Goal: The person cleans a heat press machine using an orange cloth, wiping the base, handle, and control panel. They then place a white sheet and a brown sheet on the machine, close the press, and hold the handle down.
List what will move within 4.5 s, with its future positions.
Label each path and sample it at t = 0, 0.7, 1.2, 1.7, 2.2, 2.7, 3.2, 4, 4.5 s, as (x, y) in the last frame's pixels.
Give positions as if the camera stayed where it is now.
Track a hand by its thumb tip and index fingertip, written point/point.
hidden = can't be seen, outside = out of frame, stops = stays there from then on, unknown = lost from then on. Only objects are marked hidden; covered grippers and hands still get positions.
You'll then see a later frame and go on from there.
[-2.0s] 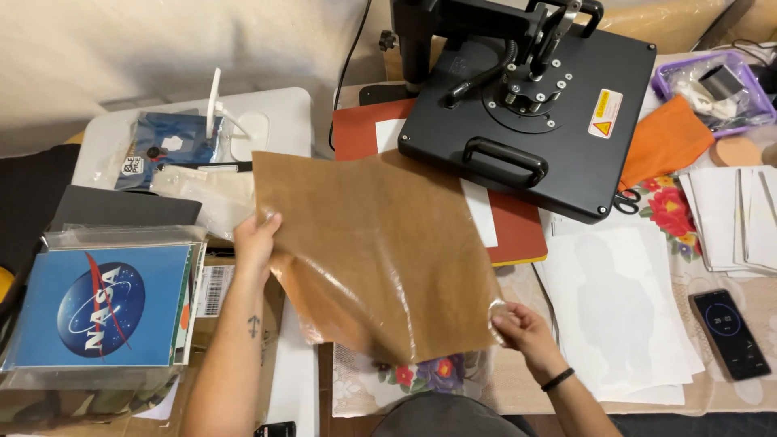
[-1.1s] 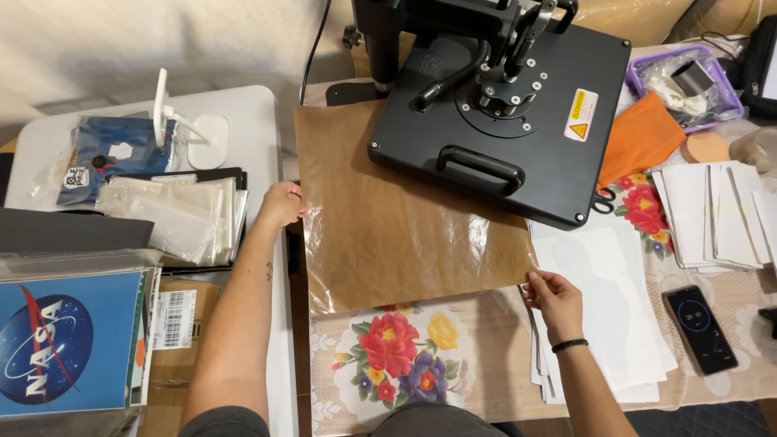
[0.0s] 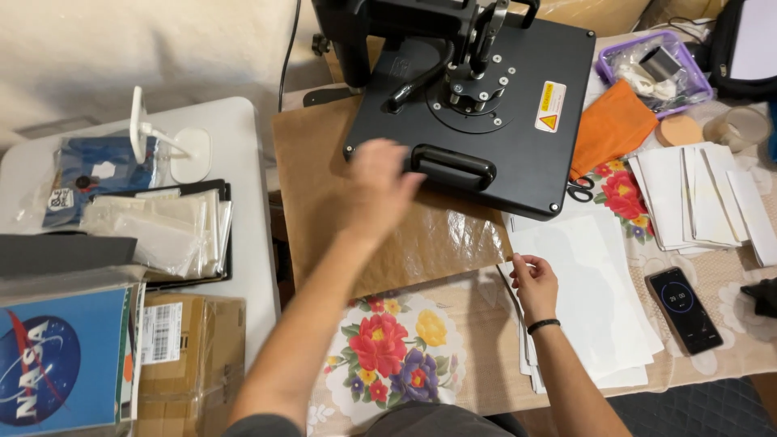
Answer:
brown glossy sheet: (388, 204) (373, 223) (373, 223) hidden hidden hidden hidden hidden hidden
black heat press top plate: (471, 107) (460, 131) (401, 188) (385, 190) (386, 184) (386, 191) (386, 192) (379, 188) (382, 186)
red and black press lever: (495, 17) (495, 17) (495, 17) (495, 17) (495, 17) (348, 36) (356, 146) (387, 197) (385, 198)
left hand: (413, 176)/(400, 151) (462, 192)/(446, 194) (313, 227)/(318, 209) (291, 224)/(297, 194) (282, 188)/(254, 162) (286, 184)/(252, 158) (283, 187)/(252, 160) (285, 195)/(256, 169) (286, 194)/(257, 169)
right hand: (516, 256)/(519, 261) (575, 274)/(574, 272) (509, 174)/(529, 139) (479, 169)/(490, 138) (451, 98)/(455, 77) outside (319, 169)/(358, 138) (360, 254)/(388, 246) (361, 290)/(397, 275)

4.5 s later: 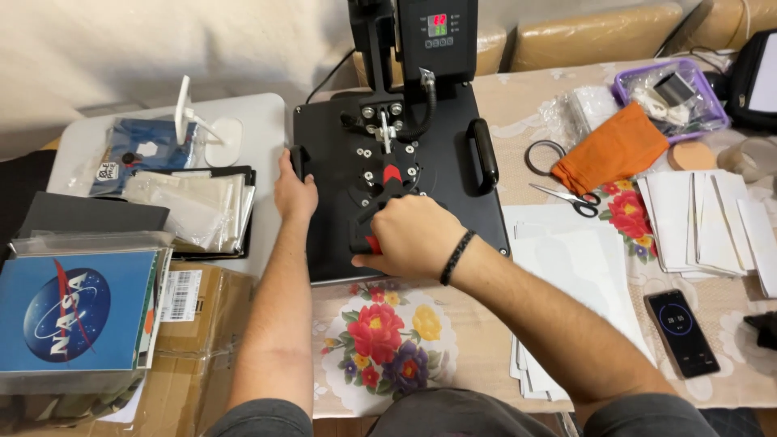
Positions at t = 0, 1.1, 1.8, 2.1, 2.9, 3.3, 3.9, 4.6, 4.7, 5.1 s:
red and black press lever: (392, 177) (395, 185) (387, 183) (379, 183) (381, 184) (379, 186) (370, 186) (370, 187) (372, 188) (378, 187)
left hand: (307, 179)/(284, 154) (406, 187)/(379, 190) (408, 190)/(393, 202) (407, 193)/(393, 207) (408, 193)/(394, 214) (406, 189)/(386, 208) (395, 189)/(379, 216) (394, 191)/(382, 219) (395, 192)/(382, 219) (402, 188)/(389, 214)
right hand: (363, 259)/(397, 250) (389, 241)/(399, 252) (385, 249)/(389, 248) (375, 256)/(387, 249) (379, 258)/(389, 253) (501, 316)/(497, 290) outside outside outside outside

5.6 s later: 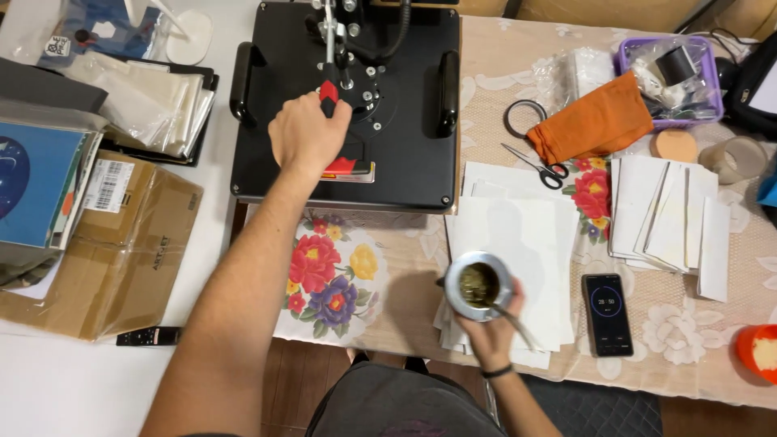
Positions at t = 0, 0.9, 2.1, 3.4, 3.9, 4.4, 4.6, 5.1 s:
metal mate cup with straw: (478, 285) (388, 260) (382, 264) hidden hidden hidden (358, 291) (348, 279)
right hand: (496, 293)/(490, 265) (360, 272)/(412, 251) (386, 296)/(384, 235) unknown

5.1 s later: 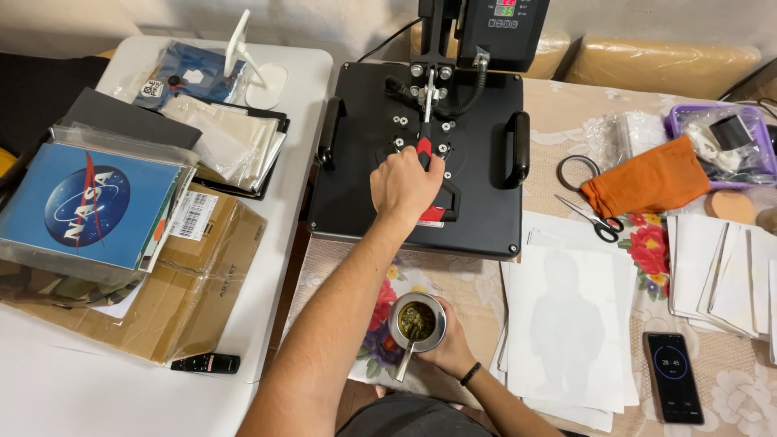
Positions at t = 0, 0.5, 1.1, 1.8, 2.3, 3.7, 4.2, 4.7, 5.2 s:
left hand: (433, 154)/(417, 176) (434, 154)/(418, 176) (428, 162)/(419, 171) (425, 170)/(419, 166) (424, 169)/(421, 166) (424, 168)/(420, 169) (424, 168)/(421, 164) stops
right hand: (408, 350)/(432, 296) (423, 350)/(442, 294) (417, 127)/(420, 154) (417, 141)/(423, 162) (418, 144)/(422, 165) (421, 146)/(424, 166) (421, 146)/(424, 164) stops

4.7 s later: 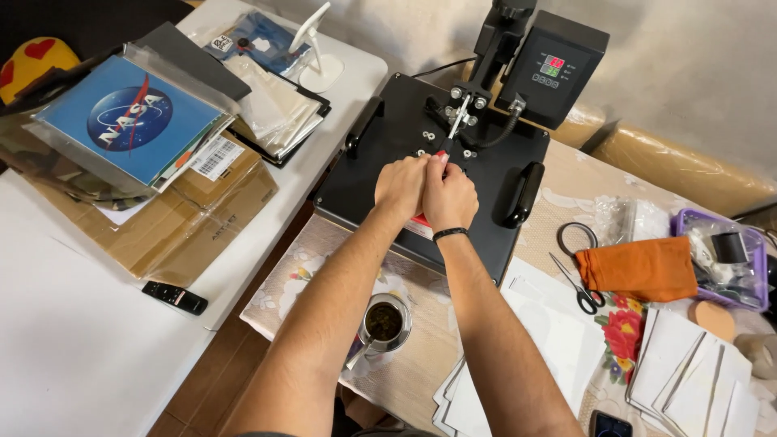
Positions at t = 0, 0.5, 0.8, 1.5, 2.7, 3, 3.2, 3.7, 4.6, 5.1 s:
left hand: (427, 183)/(431, 166) (430, 180)/(430, 170) (431, 178)/(429, 174) (430, 174)/(427, 175) stops

